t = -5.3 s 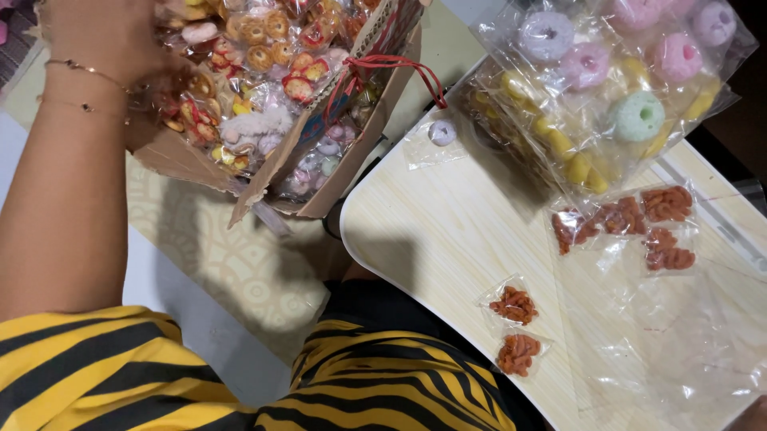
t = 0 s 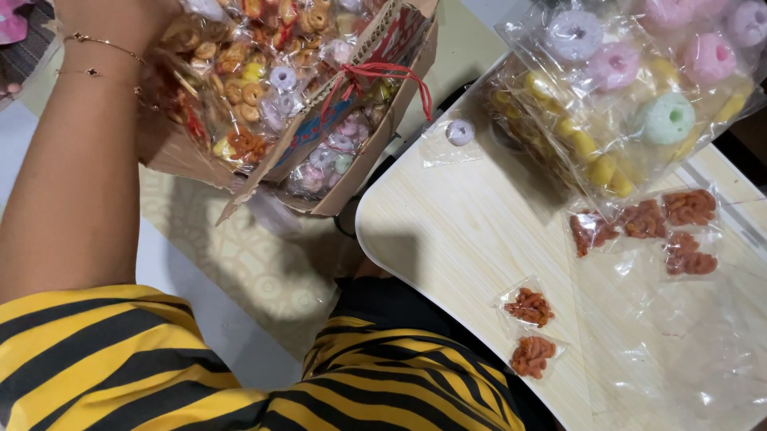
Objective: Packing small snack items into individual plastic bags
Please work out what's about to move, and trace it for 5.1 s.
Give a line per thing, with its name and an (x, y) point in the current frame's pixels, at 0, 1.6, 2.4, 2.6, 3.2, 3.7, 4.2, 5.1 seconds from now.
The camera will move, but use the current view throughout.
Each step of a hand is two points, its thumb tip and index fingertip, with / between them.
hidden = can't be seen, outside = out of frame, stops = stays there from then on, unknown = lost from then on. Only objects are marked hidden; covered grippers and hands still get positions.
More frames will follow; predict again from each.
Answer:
small packet of orange-red snacks: hidden hidden (347, 35) (424, 78) (493, 150) (544, 204) (524, 201) (524, 201)
wrapped pale pink ring candy: hidden hidden hidden (556, 256) (556, 256) (556, 256) (545, 275) (294, 62)

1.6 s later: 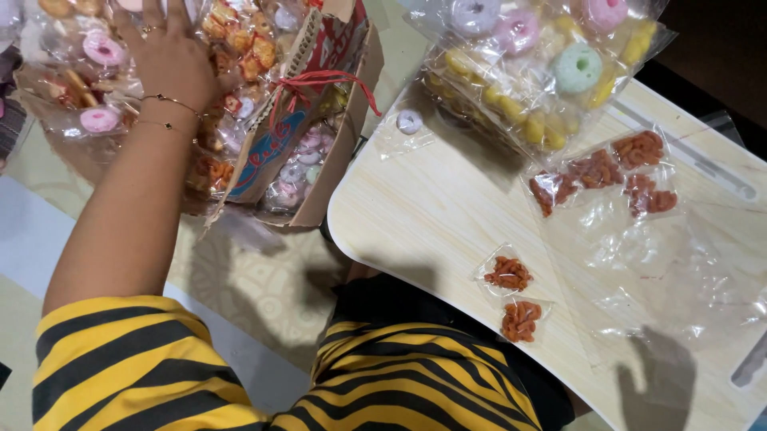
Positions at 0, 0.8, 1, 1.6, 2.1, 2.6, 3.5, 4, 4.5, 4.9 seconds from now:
small packet of orange-red snacks: hidden (280, 52) (351, 76) (433, 131) (496, 173) (485, 177) stops
small packet of orange-red snacks: hidden hidden hidden hidden hidden hidden hidden (579, 343) (696, 399) (682, 347)
wrapped pale pink ring candy: hidden hidden (520, 221) (520, 221) (520, 221) (522, 244) (252, 90) hidden hidden hidden
left hand: (246, 77)/(201, 39) (240, 38)/(275, 49) (327, 73)/(355, 71) (510, 237)/(523, 193) (493, 204)/(498, 199) (510, 246)/(520, 223) outside (603, 344)/(619, 331) (621, 334)/(652, 285) (632, 313)/(656, 285)

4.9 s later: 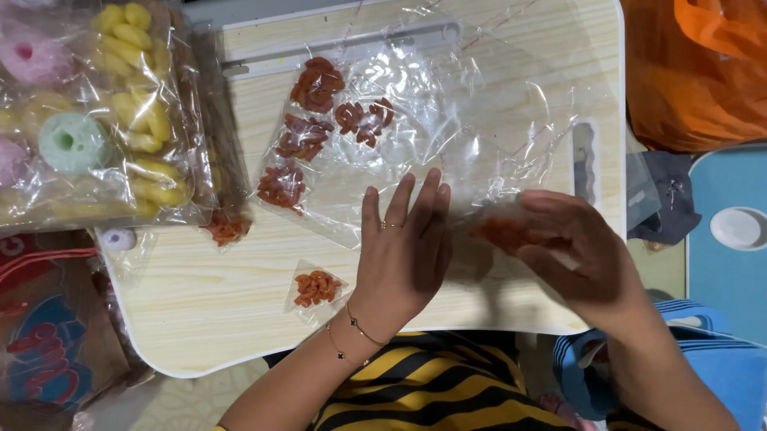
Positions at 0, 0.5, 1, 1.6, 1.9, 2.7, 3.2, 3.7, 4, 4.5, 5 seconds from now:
small packet of orange-red snacks: (506, 232) (452, 227) (452, 224) (451, 236) (450, 241) (432, 235) (420, 231) (379, 221) (370, 200) (359, 215) (353, 200)
large clear plastic bag with orange snack packets: (401, 150) (405, 150) (403, 148) (401, 156) (407, 156) stops
left hand: (445, 236)/(446, 193) (390, 222)/(378, 155) (339, 189)/(321, 132) (340, 193)/(327, 136) (342, 192)/(329, 135) (343, 193)/(332, 139) (342, 191)/(334, 138) (341, 192)/(332, 140) (342, 192)/(328, 135) (343, 194)/(324, 131) (338, 189)/(326, 133)
right hand: (529, 249)/(529, 206) (475, 259)/(462, 225) (450, 240)/(442, 203) (415, 270)/(396, 245) (450, 258)/(440, 229) (463, 264)/(439, 221) (421, 248)/(411, 223) (403, 246)/(379, 221) (376, 239)/(362, 212) (397, 236)/(362, 218) (361, 221)/(346, 204)

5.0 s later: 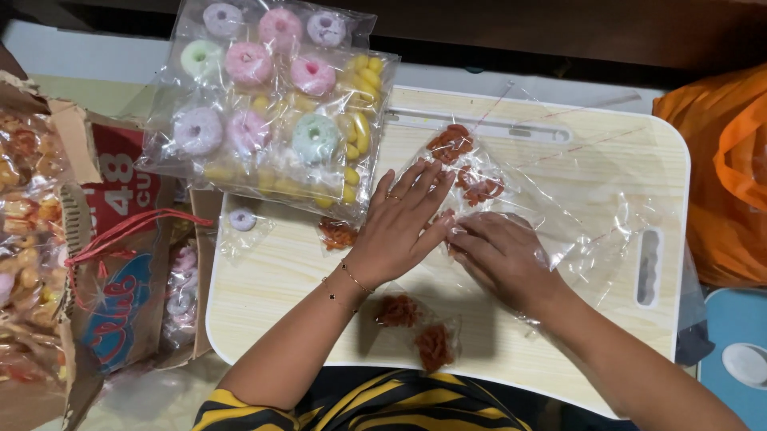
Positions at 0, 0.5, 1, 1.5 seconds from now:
small packet of orange-red snacks: (454, 237) (459, 209) (457, 214) (457, 201)
left hand: (450, 224)/(453, 177) (444, 222)/(455, 183) (442, 222)/(453, 185) (447, 228)/(449, 196)
right hand: (454, 257)/(449, 238) (460, 256)/(456, 211) (463, 253)/(458, 221) (469, 250)/(474, 200)

